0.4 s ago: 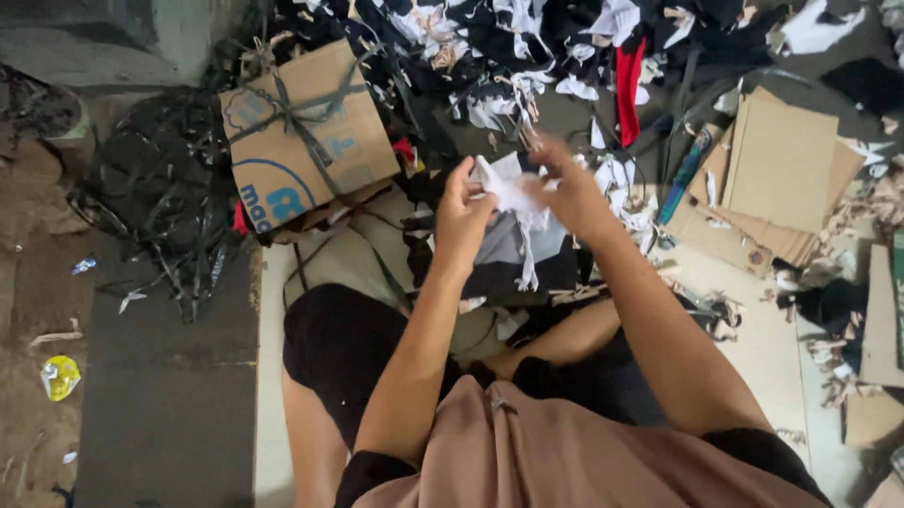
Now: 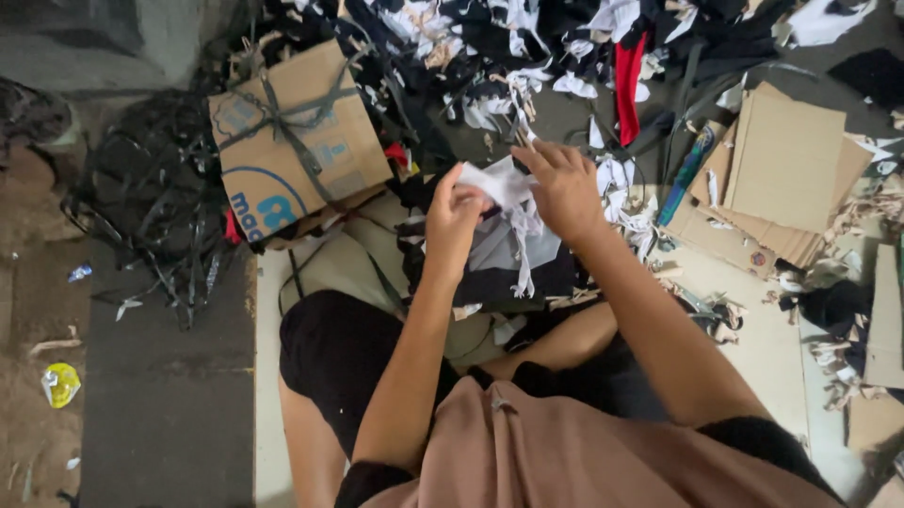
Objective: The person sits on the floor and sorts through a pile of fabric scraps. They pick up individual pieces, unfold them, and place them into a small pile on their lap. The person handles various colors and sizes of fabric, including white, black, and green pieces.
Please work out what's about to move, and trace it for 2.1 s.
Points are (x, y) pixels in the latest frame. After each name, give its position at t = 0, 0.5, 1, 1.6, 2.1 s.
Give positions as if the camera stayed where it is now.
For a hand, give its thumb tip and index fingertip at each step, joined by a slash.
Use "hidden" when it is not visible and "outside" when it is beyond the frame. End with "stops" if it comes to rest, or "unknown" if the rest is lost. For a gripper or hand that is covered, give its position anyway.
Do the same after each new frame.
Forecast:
left hand: (478, 200)/(460, 166) (439, 215)/(433, 187) (484, 211)/(466, 179) (505, 234)/(481, 203) (513, 261)/(492, 228)
right hand: (529, 186)/(513, 148) (511, 163)/(515, 167) (493, 224)/(495, 185) (491, 227)/(493, 189) (672, 221)/(663, 209)

